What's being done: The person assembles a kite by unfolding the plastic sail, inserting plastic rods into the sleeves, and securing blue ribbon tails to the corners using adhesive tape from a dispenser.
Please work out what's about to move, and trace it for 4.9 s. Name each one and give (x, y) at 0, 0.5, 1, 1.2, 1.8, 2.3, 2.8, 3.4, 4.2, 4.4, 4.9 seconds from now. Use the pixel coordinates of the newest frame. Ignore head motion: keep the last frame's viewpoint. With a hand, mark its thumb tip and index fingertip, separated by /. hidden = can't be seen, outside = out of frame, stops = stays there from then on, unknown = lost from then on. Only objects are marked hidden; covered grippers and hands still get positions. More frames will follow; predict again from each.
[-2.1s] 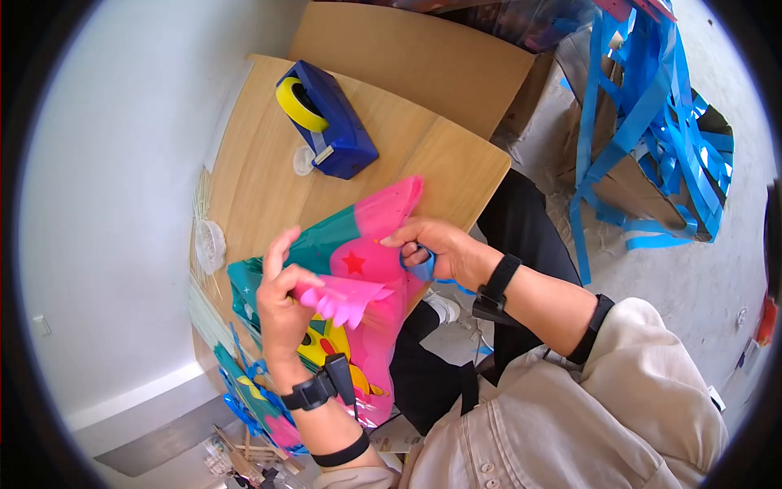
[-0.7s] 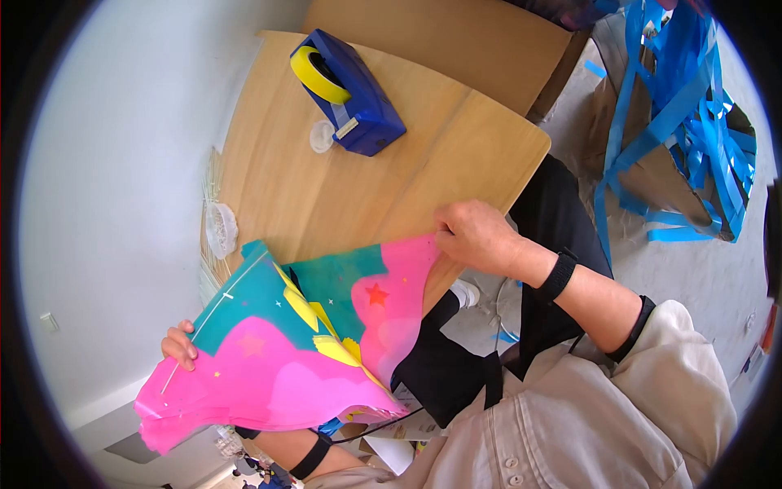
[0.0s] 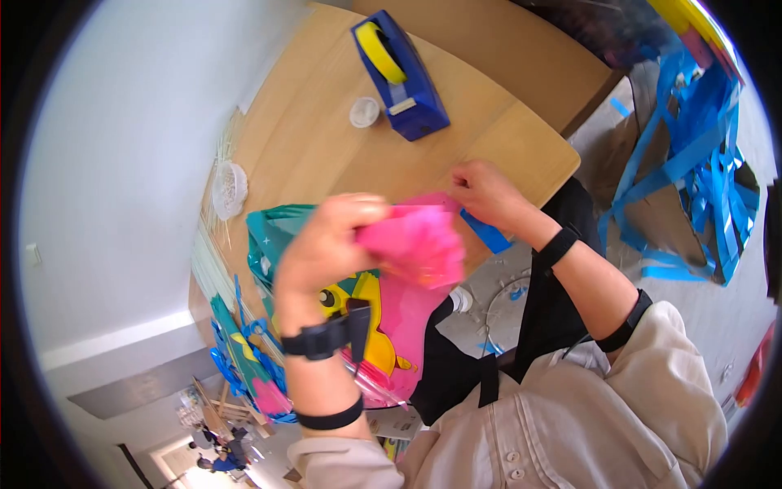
stack of teal and pink Pikachu kite sails: (360, 293) (332, 286) (349, 294) (345, 290) (358, 276) (360, 283) (359, 285) (346, 264) (343, 280) stops
blue ribbon tail: (486, 232) (506, 236) hidden hidden hidden hidden hidden (502, 189) (513, 179) (519, 176) (488, 253)
left hand: (378, 257)/(380, 235) (425, 229)/(433, 212) (281, 310)/(262, 314) (274, 284)/(252, 280) (271, 253)/(258, 246) (275, 270)/(269, 262) (270, 275)/(261, 279) (258, 249)/(255, 246) (279, 315)/(269, 311) (267, 320)/(249, 315) (437, 236)/(408, 197)
right hand: (452, 187)/(470, 190) (447, 190)/(463, 187) (453, 188)/(467, 181) (459, 190)/(473, 180) (454, 192)/(462, 184) (461, 166)/(469, 167) (470, 156)/(480, 157) (474, 146)/(469, 144) (477, 150)/(476, 143) (497, 156)/(493, 143) (509, 246)/(481, 225)

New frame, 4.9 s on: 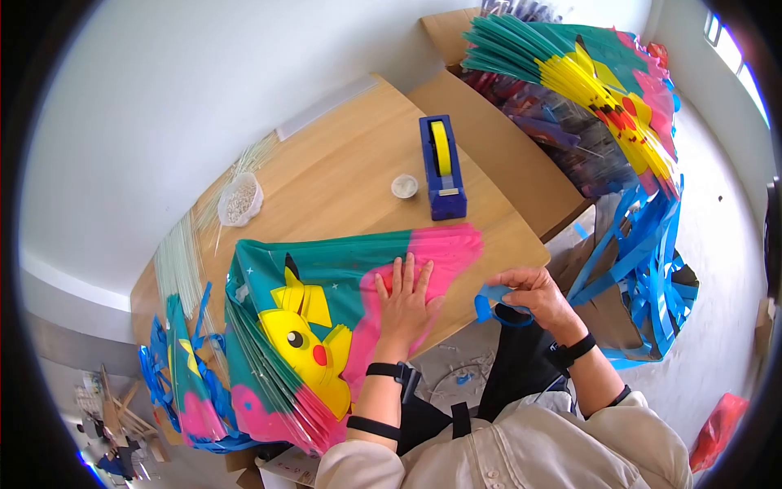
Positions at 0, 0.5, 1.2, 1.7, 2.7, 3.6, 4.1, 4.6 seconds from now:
blue ribbon tail: (491, 303) (476, 306) (474, 303) (479, 322) (461, 270) (451, 257) stops
left hand: (439, 296)/(426, 260) (442, 305)/(420, 271) (397, 347)/(401, 356) (471, 316)/(459, 273) (429, 267)/(441, 240) (432, 275)/(446, 250) (412, 238)/(419, 217) (441, 184)/(439, 188)
right hand: (506, 300)/(490, 283) (488, 304)/(469, 289) (531, 279)/(508, 262) (469, 296)/(473, 309) (460, 263)/(467, 272) (464, 271)/(457, 252) (460, 277)/(457, 254) (461, 278)/(458, 255)

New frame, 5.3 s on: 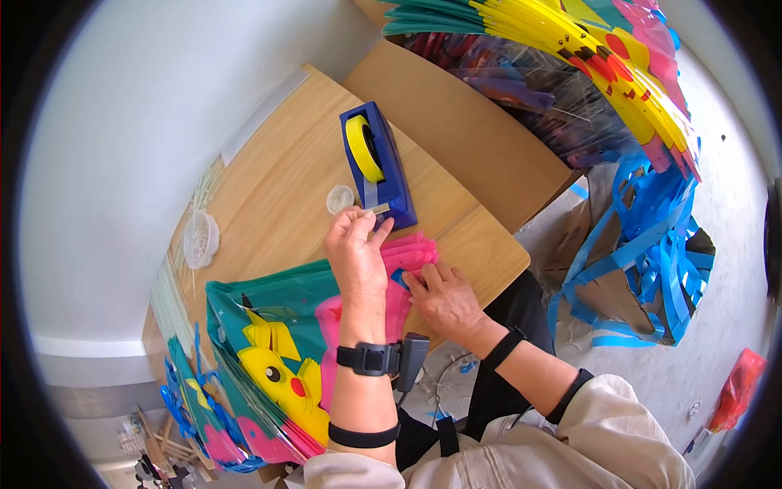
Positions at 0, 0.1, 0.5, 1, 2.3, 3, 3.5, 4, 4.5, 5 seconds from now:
blue ribbon tail: (400, 278) (399, 278) (399, 277) (399, 277) (409, 287) hidden hidden hidden (315, 472) (315, 472)
piece of clear tape: hidden hidden (382, 221) (388, 270) hidden hidden hidden hidden hidden hidden
left hand: (367, 212)/(365, 218) (369, 218)/(368, 224) (378, 222)/(380, 229) (385, 267)/(380, 269) (348, 267)/(344, 247) (310, 397)/(317, 394) (305, 405)/(308, 404) (305, 407)/(308, 407) (288, 436)/(288, 435) (204, 388)/(201, 385)
right hand: (419, 300)/(412, 275) (420, 300)/(411, 276) (418, 297)/(411, 276) (419, 299)/(411, 277) (431, 299)/(424, 285) (392, 381)/(403, 379) (402, 317)/(414, 307) (393, 347)/(399, 343) (342, 327)/(340, 325) (331, 408)/(328, 404)

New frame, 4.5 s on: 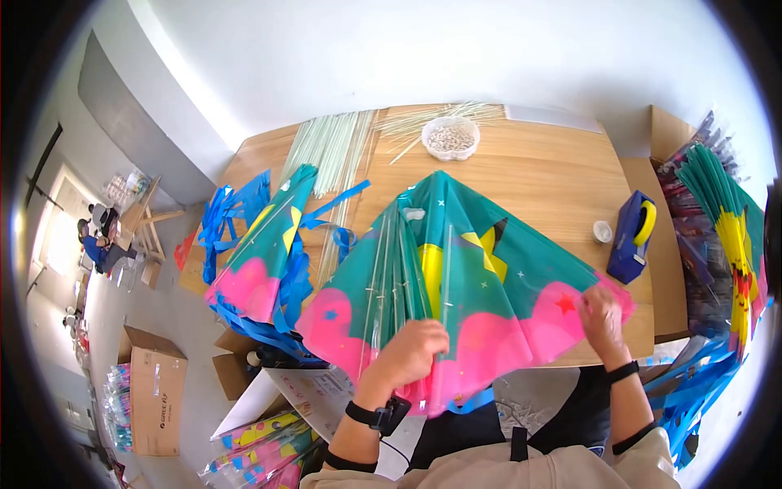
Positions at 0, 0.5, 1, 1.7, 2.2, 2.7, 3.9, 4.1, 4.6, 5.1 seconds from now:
blue ribbon tail: (342, 240) (344, 228) (518, 340) (621, 366) (625, 371) (607, 348) (605, 340) (604, 333) stops
left hand: (433, 352)/(440, 352) (340, 234)/(340, 229) (553, 362)/(549, 362) (637, 354)/(646, 335) (643, 348)/(644, 340) (616, 322)/(616, 323) (599, 319)/(614, 307) stops
right hand: (583, 303)/(588, 301) (518, 355)/(522, 350) (558, 324)/(541, 324) (616, 371)/(606, 389) (626, 366)/(623, 387) (613, 335)/(611, 335) (611, 319)/(608, 328) stops

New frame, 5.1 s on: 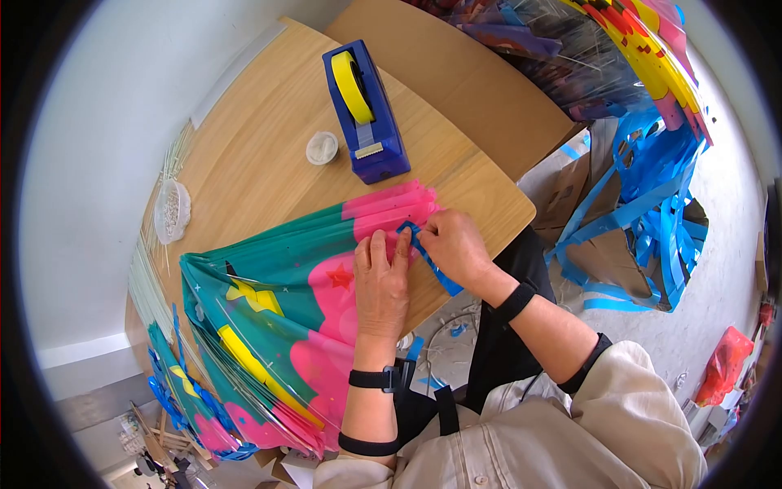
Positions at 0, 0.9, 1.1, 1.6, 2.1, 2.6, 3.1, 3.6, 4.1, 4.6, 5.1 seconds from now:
stack of teal and pink Pikachu kite sails: (285, 312) (285, 312) (285, 312) (285, 312) (285, 312) (285, 312) (285, 312) (285, 312) (285, 312) (285, 312) (279, 326)
blue ribbon tail: (426, 257) (411, 233) (411, 233) (412, 233) (413, 233) (412, 234) (421, 242) (414, 235) (419, 234) (418, 236) (416, 249)
piece of clear tape: hidden hidden hidden hidden (375, 166) (376, 166) (392, 197) (407, 227) hidden hidden hidden
left hand: (398, 263)/(406, 228) (355, 216)/(353, 190) (347, 151)/(349, 149) (357, 137)/(355, 140) (372, 169)/(374, 177) (377, 165)/(375, 170) (401, 191)/(398, 193) (399, 229)/(396, 223) (396, 218)/(397, 214) (374, 221)/(361, 213) (343, 270)/(335, 243)
right hand: (422, 233)/(430, 239) (438, 256)/(425, 232) (439, 257)/(426, 234) (441, 259)/(428, 232) (441, 257)/(422, 230) (441, 259)/(426, 234) (439, 259)/(426, 234) (442, 258)/(427, 233) (440, 260)/(426, 232) (437, 255)/(441, 231) (431, 261)/(435, 247)

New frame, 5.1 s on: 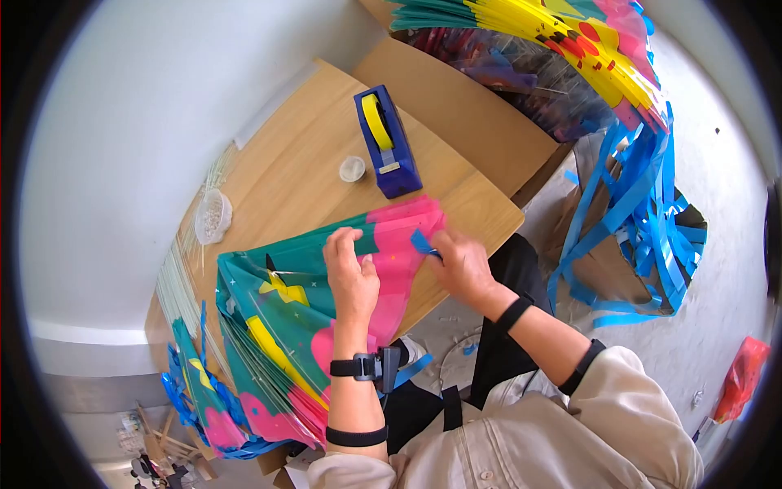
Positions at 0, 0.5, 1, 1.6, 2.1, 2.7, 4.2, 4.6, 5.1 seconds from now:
blue ribbon tail: (423, 243) (397, 375) (368, 411) (339, 426) hidden hidden hidden hidden hidden
blue ribbon tail: hidden hidden hidden hidden hidden hidden (370, 345) (376, 323) (392, 316)
left hand: (365, 257)/(360, 233) (327, 352)/(340, 347) (310, 401)/(312, 389) (247, 432)/(236, 431) (224, 413)/(209, 413) (221, 394)/(213, 391) (386, 424)/(374, 415) (381, 337)/(390, 320) (395, 311)/(410, 311)
right hand: (435, 255)/(438, 242) (417, 369)/(418, 354) (367, 361)/(365, 352) (326, 405)/(300, 384) (311, 410)/(289, 391) (313, 406)/(293, 388) (320, 282)/(331, 287) (412, 339)/(412, 332) (423, 359)/(411, 311)

